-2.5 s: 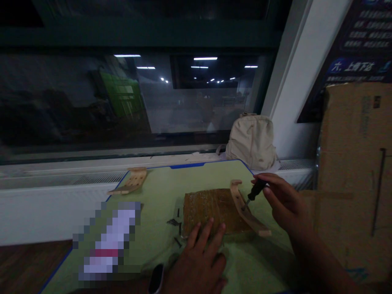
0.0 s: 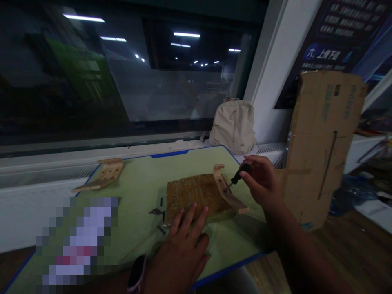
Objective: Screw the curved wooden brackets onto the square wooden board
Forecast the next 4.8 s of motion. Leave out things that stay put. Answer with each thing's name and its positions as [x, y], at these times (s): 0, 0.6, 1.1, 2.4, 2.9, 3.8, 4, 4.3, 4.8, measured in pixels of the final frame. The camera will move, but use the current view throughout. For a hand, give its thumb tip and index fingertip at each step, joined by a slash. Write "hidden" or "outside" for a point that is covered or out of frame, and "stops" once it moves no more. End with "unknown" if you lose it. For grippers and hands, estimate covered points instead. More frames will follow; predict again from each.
left hand: [211, 256]/[206, 240] [211, 256]/[208, 238] [211, 255]/[205, 240] [200, 250]/[205, 241] [209, 253]/[205, 241] [200, 251]/[204, 241] stops

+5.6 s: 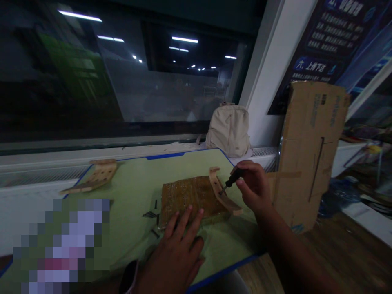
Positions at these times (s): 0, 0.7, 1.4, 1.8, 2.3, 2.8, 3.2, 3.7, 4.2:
left hand: [201, 255]/[200, 245] [197, 254]/[198, 246] stops

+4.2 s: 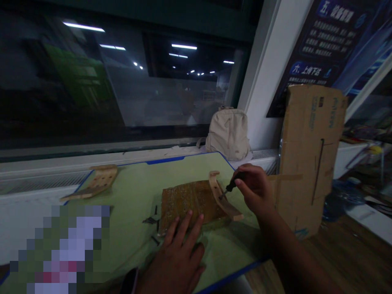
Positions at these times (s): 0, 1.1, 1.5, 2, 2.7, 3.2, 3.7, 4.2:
right hand: [236, 180]/[240, 171] [237, 176]/[242, 169] [242, 179]/[234, 163] [239, 177]/[233, 169] [238, 178]/[238, 173] [237, 179]/[235, 171] [233, 182]/[231, 169] [234, 181]/[230, 170]

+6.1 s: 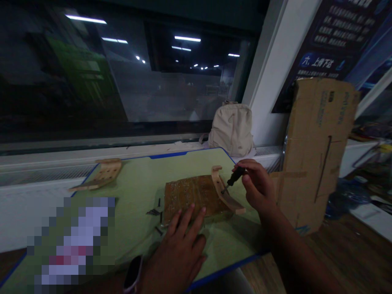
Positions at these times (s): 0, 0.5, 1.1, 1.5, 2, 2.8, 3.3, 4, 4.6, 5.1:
right hand: [243, 175]/[238, 168] [240, 177]/[239, 169] [243, 173]/[239, 166] [237, 172]/[243, 164] [239, 171]/[244, 168] [236, 176]/[236, 165] [232, 181]/[242, 171] [241, 173]/[236, 165] [242, 173]/[237, 164] [242, 176]/[235, 161]

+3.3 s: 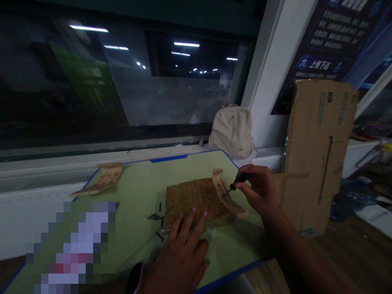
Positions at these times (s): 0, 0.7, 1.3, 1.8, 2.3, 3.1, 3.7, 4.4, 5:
left hand: [201, 257]/[204, 246] [198, 256]/[206, 243] [197, 257]/[203, 247] [203, 258]/[205, 247] [209, 264]/[204, 248] stops
right hand: [233, 184]/[243, 173] [242, 176]/[237, 168] [243, 176]/[238, 167] [243, 179]/[235, 163] [239, 179]/[236, 168] [240, 179]/[236, 166] [238, 179]/[240, 169] [238, 176]/[241, 167] [238, 180]/[238, 170]

